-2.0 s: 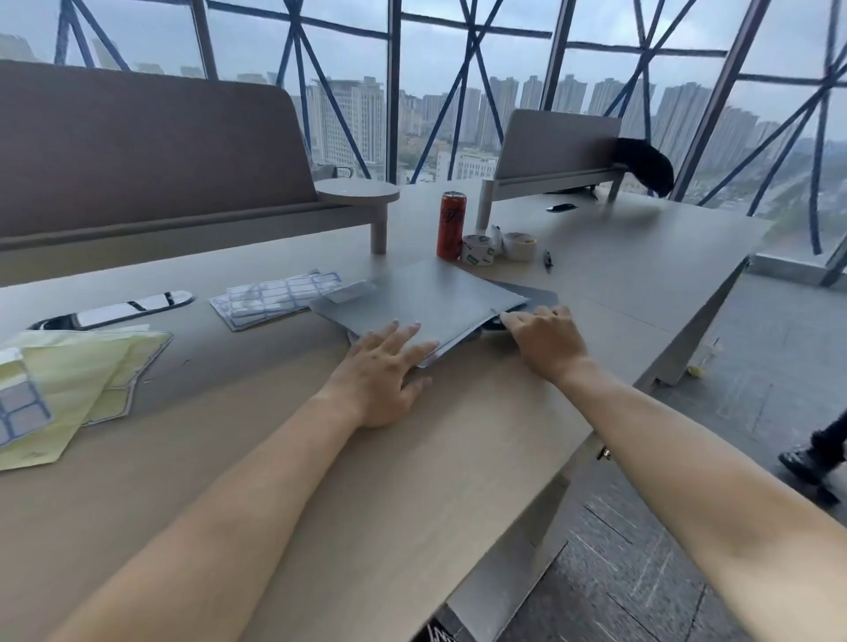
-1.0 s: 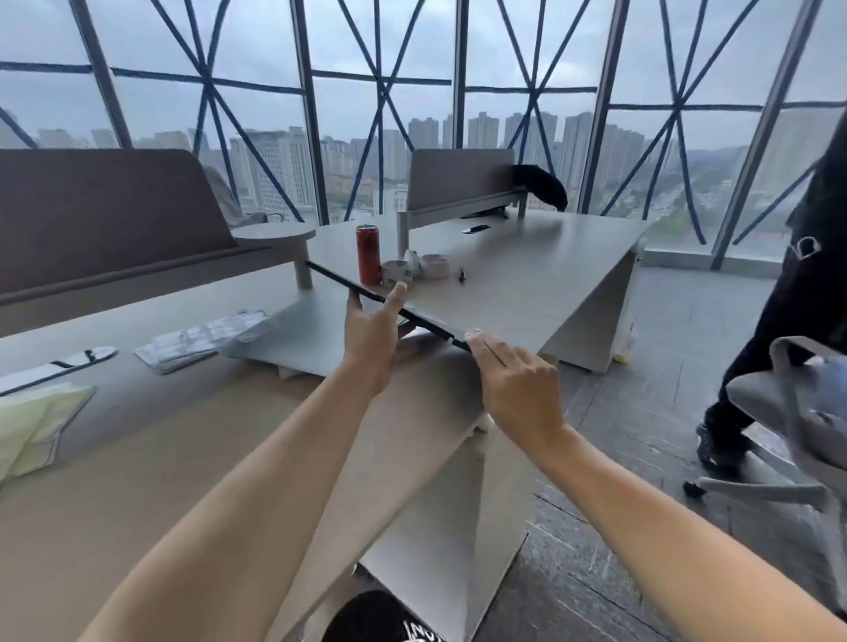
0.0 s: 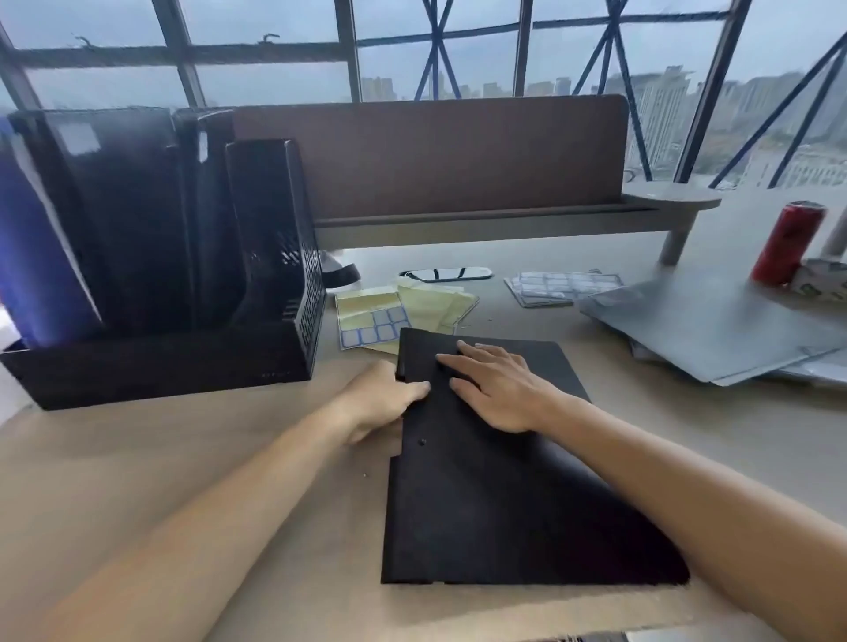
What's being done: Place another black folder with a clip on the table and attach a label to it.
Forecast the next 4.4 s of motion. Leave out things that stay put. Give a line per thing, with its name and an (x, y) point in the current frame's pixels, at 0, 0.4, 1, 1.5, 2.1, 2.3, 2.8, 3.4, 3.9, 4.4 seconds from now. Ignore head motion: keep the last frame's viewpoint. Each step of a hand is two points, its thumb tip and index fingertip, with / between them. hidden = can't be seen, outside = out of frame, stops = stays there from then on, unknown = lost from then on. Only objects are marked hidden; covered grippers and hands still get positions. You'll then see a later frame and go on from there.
black folder with clip: (510, 470) (521, 380) stops
yellow label sheet: (371, 319) (371, 319) (383, 320) (458, 279) (484, 294) (484, 296) (489, 307) (485, 306) (465, 310) (436, 273)
white label with blue border: hidden hidden hidden hidden (492, 257) (492, 257) (496, 260) (488, 260) (469, 267) (478, 247)
left hand: (435, 382)/(434, 391) (390, 321)/(375, 317) (395, 320)/(361, 303) (439, 279)/(432, 247) (478, 247)/(481, 242) (476, 245)/(481, 242) (481, 249)/(496, 240) (470, 238)/(481, 236) (443, 235)/(453, 236) (409, 221)/(415, 219)
right hand: (452, 376)/(437, 350) (469, 364)/(457, 347) (467, 367)/(457, 351) (473, 256)/(473, 229) (492, 257)/(486, 235) (486, 247)/(482, 234) (487, 251)/(491, 241) (487, 245)/(486, 246) (474, 268)/(471, 269) (488, 232)/(496, 227)

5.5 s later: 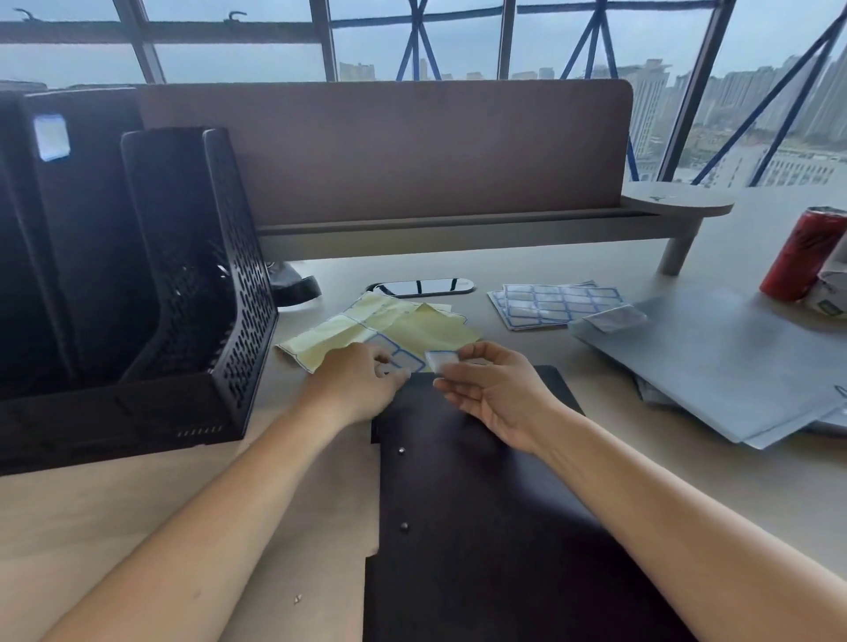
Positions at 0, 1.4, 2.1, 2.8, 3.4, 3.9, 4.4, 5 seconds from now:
black folder with clip: (503, 516) (496, 454) (470, 417) (433, 437) (418, 459) (441, 487) (489, 508) (474, 505)
yellow label sheet: (357, 338) hidden hidden hidden hidden (454, 328) stops
white label with blue border: (442, 360) (501, 277) (545, 279) (491, 266) (392, 251) (389, 345) (398, 372) (381, 380)
left hand: (408, 369)/(397, 366) (357, 295)/(362, 281) (344, 300)/(340, 298) (469, 278)/(435, 247) (396, 331)/(362, 246) (354, 400)/(372, 373) (406, 409)/(411, 386) (394, 396)/(393, 379)
right hand: (437, 370)/(457, 354) (499, 272)/(503, 275) (540, 276)/(532, 279) (509, 265)/(476, 263) (406, 237)/(375, 247) (386, 342)/(390, 340) (392, 370)/(401, 367) (387, 372)/(392, 378)

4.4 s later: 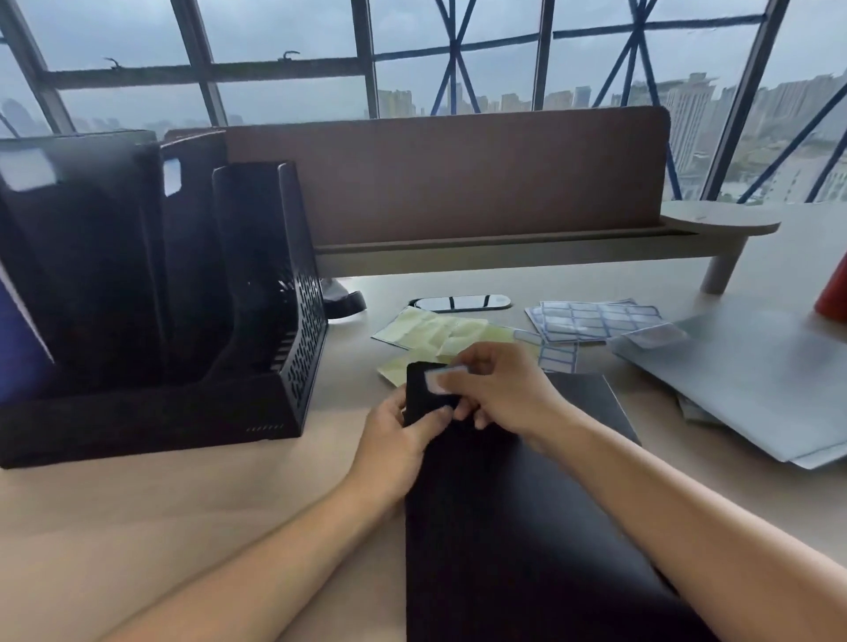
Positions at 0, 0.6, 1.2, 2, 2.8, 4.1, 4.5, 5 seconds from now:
black folder with clip: (529, 510) (515, 507) (512, 496) (509, 499) (512, 505) (526, 504) (524, 509) (522, 515)
white label with blue border: (443, 380) (428, 386) (425, 382) (427, 380) (425, 382) (432, 391) (431, 393) (431, 408)
left hand: (451, 414)/(455, 393) (440, 402)/(438, 386) (417, 390)/(434, 392) (419, 386)/(431, 397) (419, 378)/(428, 394) (408, 373)/(409, 411) (416, 373)/(436, 386) (426, 383)/(432, 414)
right hand: (438, 377)/(446, 376) (433, 379)/(438, 385) (431, 375)/(434, 378) (432, 372)/(435, 375) (426, 372)/(432, 376) (455, 344)/(472, 358) (440, 363)/(453, 369) (437, 383)/(448, 386)

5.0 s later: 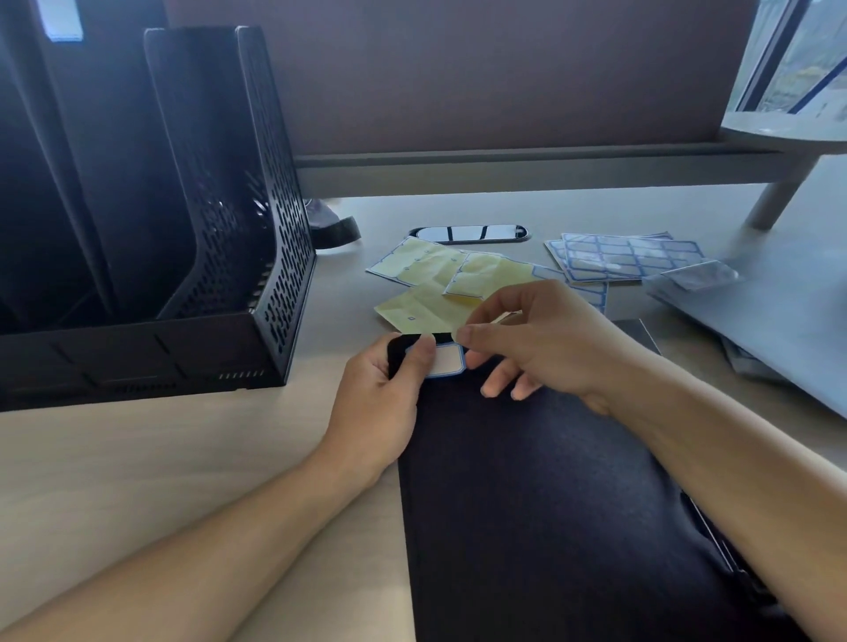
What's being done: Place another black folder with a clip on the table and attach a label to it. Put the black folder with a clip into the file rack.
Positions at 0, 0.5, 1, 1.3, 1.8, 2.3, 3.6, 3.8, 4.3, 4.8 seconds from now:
black folder with clip: (556, 490) (560, 492) (562, 499) (569, 497) (577, 504) (581, 510) (481, 354) (429, 326) (442, 302) outside
white label with blue border: (443, 359) (442, 362) (452, 365) (450, 367) (453, 365) (459, 375) (330, 186) (286, 157) (303, 92) outside
left hand: (438, 327)/(446, 366) (481, 369)/(464, 356) (453, 344)/(446, 378) (424, 338)/(419, 385) (459, 364)/(475, 358) (445, 350)/(447, 387) (253, 139)/(283, 194) (171, 88)/(221, 158) (328, 206)/(347, 158) unknown
right hand: (451, 328)/(464, 331) (447, 326)/(459, 313) (445, 341)/(465, 350) (454, 353)/(475, 350) (453, 378)/(486, 356) (448, 363)/(486, 358) (499, 285)/(534, 211) (462, 328)/(523, 204) (486, 298)/(572, 187) (21, 36)/outside

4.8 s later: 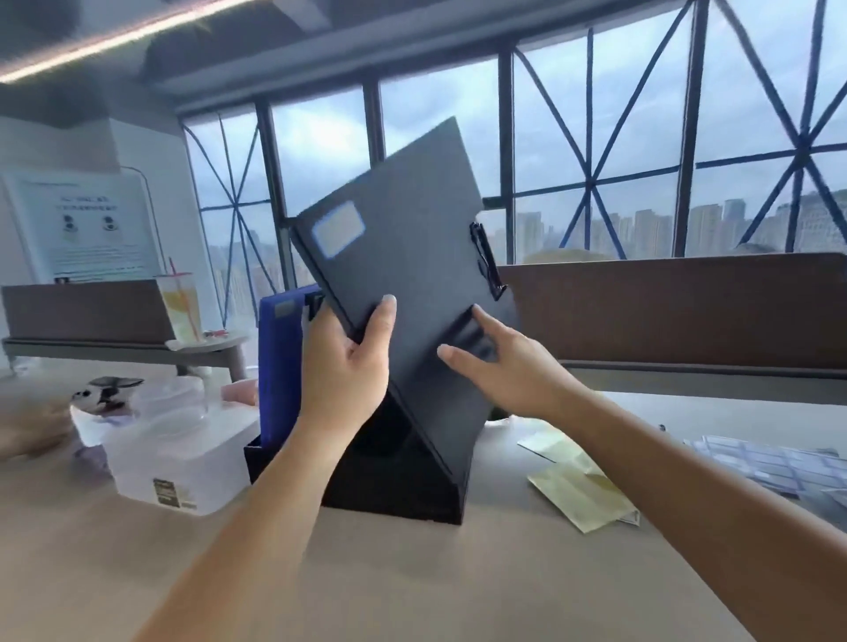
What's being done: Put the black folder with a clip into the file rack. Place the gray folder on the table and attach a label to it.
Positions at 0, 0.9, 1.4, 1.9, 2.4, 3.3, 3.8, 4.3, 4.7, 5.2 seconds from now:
black folder with clip: (404, 291) (362, 333) (406, 362) stops
white label with blue border: (337, 229) (350, 290) (389, 302) stops
translucent gray folder: outside outside outside outside outside (678, 363) (674, 438) (744, 526) outside outside
left hand: (388, 298)/(387, 290) (349, 343)/(352, 319) (370, 383)/(372, 376) (671, 521)/(670, 531) (742, 595)/(738, 559) (593, 379)/(577, 385) (598, 404)/(547, 366) (636, 381)/(668, 383) (638, 567)/(663, 564) (595, 523)/(560, 546)
right hand: (440, 346)/(475, 299) (368, 359)/(378, 299) (384, 383)/(381, 353) (741, 511)/(745, 491) outside outside (781, 350)/(764, 357) (678, 434)/(634, 392) (678, 604)/(651, 534) (657, 619)/(638, 563)

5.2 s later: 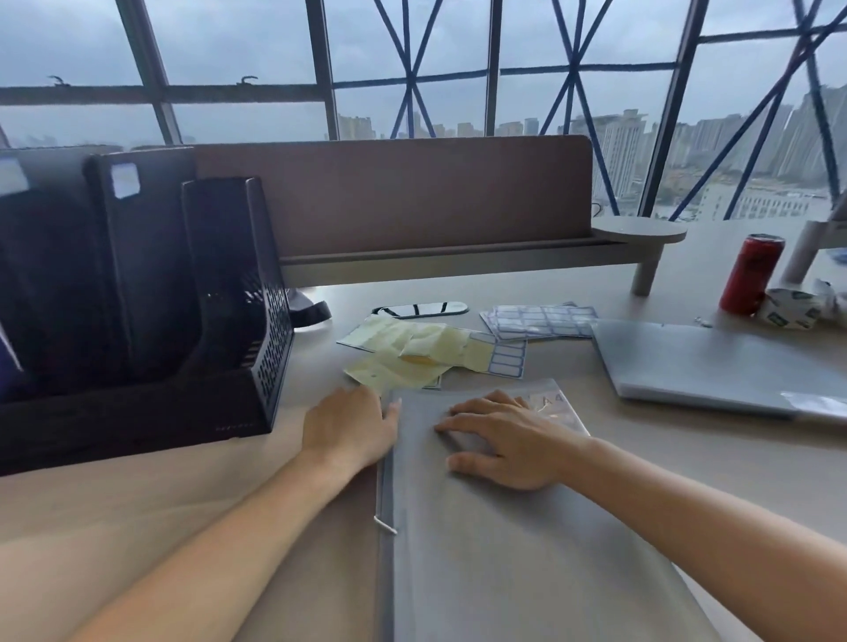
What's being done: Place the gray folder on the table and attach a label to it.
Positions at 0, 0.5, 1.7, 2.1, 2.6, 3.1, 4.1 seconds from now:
yellow label sheet: (463, 351) (432, 341) (397, 369) (424, 358) (428, 350) (427, 357) (369, 420)
left hand: (399, 395)/(368, 424) (396, 397)/(387, 396) (377, 364)/(370, 340) (415, 362)/(409, 319) (407, 340)/(408, 325) (417, 347)/(415, 318) (415, 363)/(413, 346)
right hand: (445, 457)/(434, 418) (439, 360)/(443, 339) (461, 369)/(443, 375) (423, 359)/(421, 322) (423, 343)/(423, 325) (434, 340)/(430, 351) (422, 378)/(403, 366)

